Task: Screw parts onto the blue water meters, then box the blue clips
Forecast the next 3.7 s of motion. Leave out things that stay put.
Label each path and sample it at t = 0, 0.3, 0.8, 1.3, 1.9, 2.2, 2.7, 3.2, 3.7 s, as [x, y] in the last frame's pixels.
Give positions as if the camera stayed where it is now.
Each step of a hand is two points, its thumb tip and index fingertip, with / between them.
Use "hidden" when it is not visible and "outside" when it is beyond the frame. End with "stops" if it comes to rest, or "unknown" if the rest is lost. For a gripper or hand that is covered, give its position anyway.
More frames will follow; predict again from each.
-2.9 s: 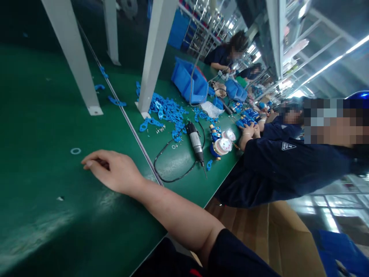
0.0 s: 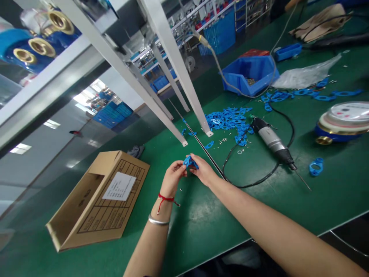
small stack of blue clips: [190, 162] [183, 167] [185, 166] [189, 166] [195, 165] [190, 164] [183, 168] [163, 179] [139, 184]
flat blue plastic clip: [209, 145] [209, 145] [209, 145] [209, 145] [199, 149] hidden hidden hidden hidden
left hand: [186, 166]/[186, 165] [179, 170]/[179, 167] [186, 172]/[185, 167] [199, 154]/[202, 148] [195, 154]/[197, 153] [187, 167]/[187, 162] [186, 172]/[183, 161] [162, 182]/[162, 173] [142, 186]/[142, 178]
right hand: [193, 155]/[189, 157] [184, 168]/[183, 163] [184, 166]/[185, 164] [188, 162]/[188, 158] [192, 156]/[192, 157] [191, 156]/[186, 159] [183, 163]/[173, 168] [175, 180]/[167, 185] [185, 166]/[185, 166]

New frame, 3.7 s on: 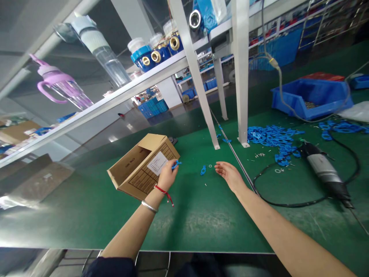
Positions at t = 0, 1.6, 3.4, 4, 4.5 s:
left hand: [178, 167]/[179, 161] [164, 167]/[166, 161] [213, 187]/[217, 187] stops
right hand: [219, 164]/[218, 164] [278, 170]/[278, 158] unknown

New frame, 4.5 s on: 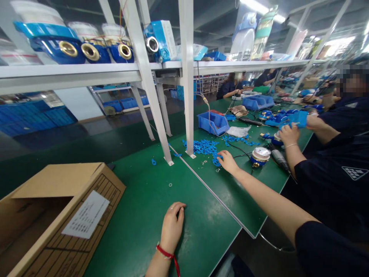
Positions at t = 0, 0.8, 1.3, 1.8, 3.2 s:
handful of blue clips: [217, 160] [222, 158] [196, 157] [32, 197] hidden
right hand: [218, 158]/[219, 154] [219, 154]/[219, 155] [193, 153]/[192, 155] outside/[11, 193] [213, 158]/[216, 158]

